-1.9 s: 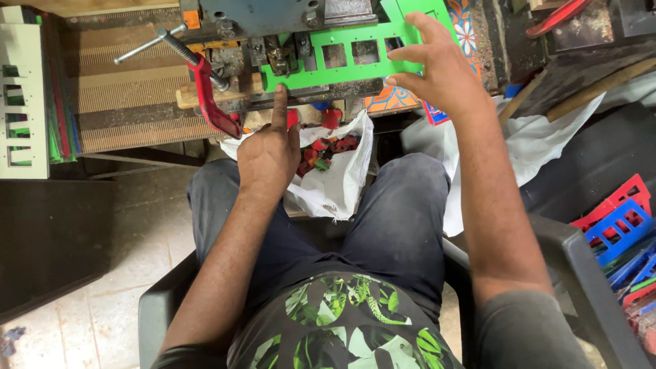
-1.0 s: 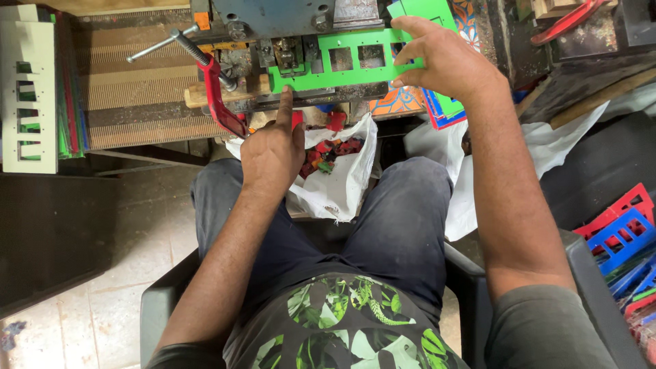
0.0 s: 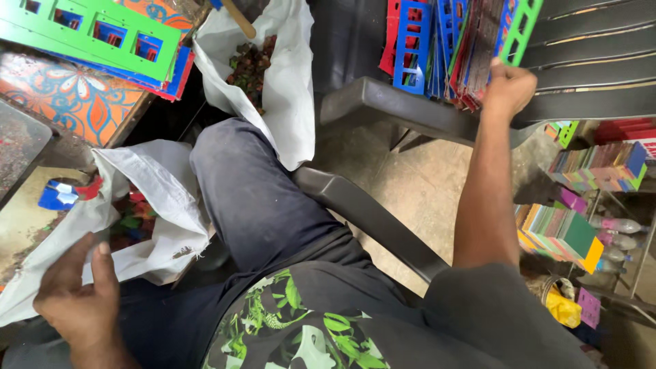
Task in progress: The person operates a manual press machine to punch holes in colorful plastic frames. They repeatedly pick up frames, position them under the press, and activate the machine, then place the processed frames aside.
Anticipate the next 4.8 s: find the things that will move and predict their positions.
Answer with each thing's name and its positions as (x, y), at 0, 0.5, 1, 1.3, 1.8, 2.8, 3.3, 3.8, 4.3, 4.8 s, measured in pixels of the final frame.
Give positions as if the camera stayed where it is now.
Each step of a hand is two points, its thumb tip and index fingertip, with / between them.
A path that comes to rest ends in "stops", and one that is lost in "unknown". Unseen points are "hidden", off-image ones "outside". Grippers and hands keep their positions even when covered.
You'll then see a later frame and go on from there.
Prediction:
green plastic frame: (521, 26) (475, 80) stops
green plastic frame: (90, 29) (90, 29) (92, 25) (90, 41) (6, 107) outside outside outside outside outside
left hand: (98, 258)/(89, 251) (134, 254)/(124, 247) (146, 254)/(134, 244) (125, 240)/(88, 223) (55, 208)/outside (43, 237)/outside stops
right hand: (492, 56)/(497, 70) (352, 45)/(362, 28) (149, 59)/outside (195, 82)/(177, 39) (123, 84)/(91, 59) (70, 98)/(39, 39) (69, 96)/(35, 37) (74, 104)/(13, 38) (72, 103)/outside (72, 104)/outside

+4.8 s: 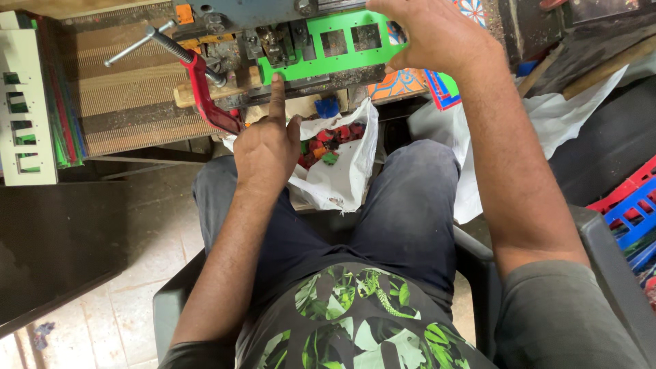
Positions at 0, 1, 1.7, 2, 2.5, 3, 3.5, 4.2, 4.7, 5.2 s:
green plastic frame: (344, 45) (594, 163) outside outside outside hidden hidden hidden hidden hidden
green plastic frame: (448, 84) (448, 84) (448, 84) (448, 84) (448, 84) (461, 26) (431, 102) (392, 38) (390, 34) (389, 34)
left hand: (296, 123)/(270, 75) (300, 159)/(291, 145) (291, 168)/(285, 157) (292, 170)/(287, 158) (300, 173)/(296, 156) (325, 163)/(320, 145) (347, 101)/(360, 103) (328, 110)/(313, 69) (322, 115)/(313, 73) (327, 119)/(310, 72)
right hand: (392, 67)/(371, 5) (555, 217)/(607, 191) outside outside (469, 132)/(498, 109) (455, 82)/(494, 25) (471, 144)/(483, 110) (436, 59)/(452, 15) (433, 50)/(446, 22) (433, 50)/(447, 21)

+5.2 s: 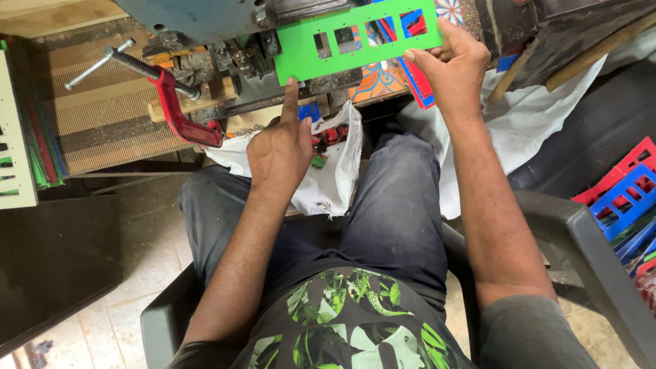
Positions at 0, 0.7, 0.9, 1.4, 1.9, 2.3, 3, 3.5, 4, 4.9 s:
green plastic frame: (358, 39) (357, 40) (356, 39) (314, 49) (315, 49) (314, 50) (314, 51) (313, 51) (310, 52) (447, 126)
left hand: (307, 124)/(286, 78) (310, 125)/(286, 78) (308, 125)/(285, 78) (274, 132)/(250, 90) (271, 130)/(246, 89) (273, 131)/(246, 89) (272, 132)/(245, 89) (271, 132)/(247, 90) (272, 132)/(246, 89) (273, 154)/(267, 149)
right hand: (409, 50)/(421, 21) (410, 51)/(421, 21) (408, 51)/(420, 22) (372, 61)/(382, 34) (367, 62)/(378, 32) (366, 61)/(378, 35) (368, 63)/(385, 32) (370, 77)/(372, 46) (374, 72)/(375, 46) (487, 167)/(505, 148)

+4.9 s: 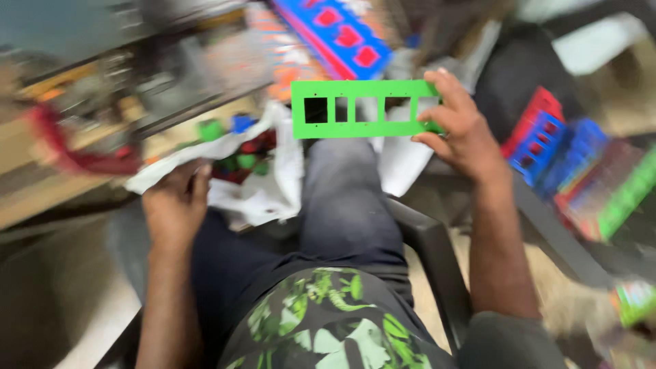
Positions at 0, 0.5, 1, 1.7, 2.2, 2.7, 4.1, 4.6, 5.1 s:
green plastic frame: (369, 109) (654, 196) (640, 194) stops
blue plastic frame: (336, 29) (336, 29) (336, 29) (344, 31) (281, 84) (257, 39) (217, 52) (211, 54) (209, 53)
left hand: (205, 169)/(197, 165) (207, 186)/(203, 181) (215, 184)/(211, 178) (241, 180)/(232, 168) (234, 117)/(250, 128) (229, 129)/(196, 86) (219, 143)/(175, 97) (220, 143)/(176, 96) (225, 143)/(188, 100)
right hand: (415, 141)/(426, 119) (615, 205)/(619, 215) (539, 137)/(566, 131) (354, 80)/(372, 23) (352, 118)/(350, 89) (331, 58)/(333, 23) (286, 60)/(297, 15) (290, 67)/(280, 36) (290, 65)/(279, 36)

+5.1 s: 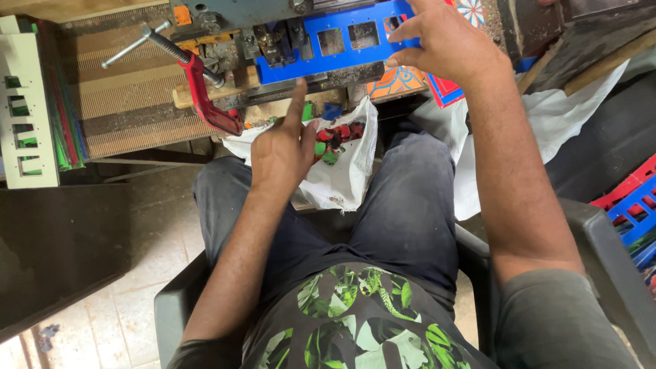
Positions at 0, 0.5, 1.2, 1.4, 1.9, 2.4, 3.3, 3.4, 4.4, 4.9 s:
blue plastic frame: (340, 43) (339, 43) (488, 128) outside outside outside stops
red plastic frame: (445, 86) (445, 86) (445, 86) (445, 86) (445, 86) (459, 47) (390, 55) (387, 51) (344, 45) (344, 44)
left hand: (316, 127)/(298, 82) (325, 171)/(321, 155) (313, 171)/(312, 157) (308, 168)/(306, 157) (303, 168)/(300, 159) (312, 168)/(309, 156) (351, 117)/(335, 81) (345, 113)/(328, 72) (309, 122)/(278, 73) (310, 123)/(278, 71)
right hand: (395, 68)/(393, 39) (397, 67)/(393, 40) (509, 173)/(530, 154) (607, 239)/(637, 238) outside (438, 96)/(484, 55) (442, 93)/(450, 73) (439, 83)/(446, 62) (399, 60)/(409, 33) (400, 60)/(410, 34)

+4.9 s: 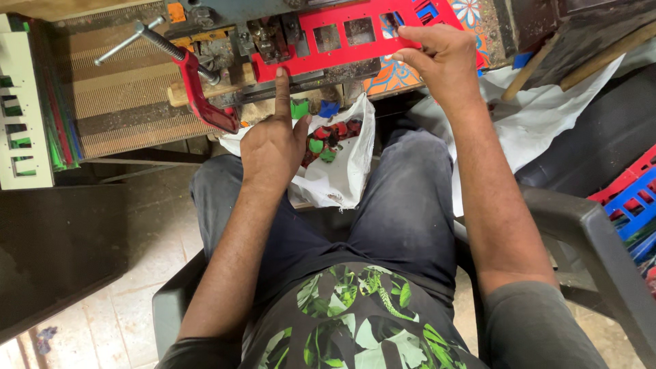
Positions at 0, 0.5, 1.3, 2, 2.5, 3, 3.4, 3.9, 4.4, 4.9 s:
red plastic frame: (339, 40) (339, 39) (336, 39) (364, 58) outside outside outside hidden hidden hidden
red plastic frame: (441, 12) (441, 12) (441, 12) (441, 12) (441, 12) (441, 12) (461, 47) (472, 33) (378, 54) (363, 29)
left hand: (306, 121)/(273, 68) (306, 121)/(274, 69) (308, 121)/(274, 68) (322, 146)/(311, 110) (318, 169)/(315, 156) (311, 170)/(309, 156) (323, 177)/(321, 157) (333, 163)/(326, 135) (322, 111)/(310, 65) (311, 111)/(295, 68)
right hand: (396, 56)/(406, 30) (394, 57)/(405, 6) (389, 65)/(388, 35) (421, 91)/(426, 62) outside outside (434, 92)/(477, 46) (475, 82)/(498, 57) (438, 92)/(445, 69) (425, 50)/(432, 25)

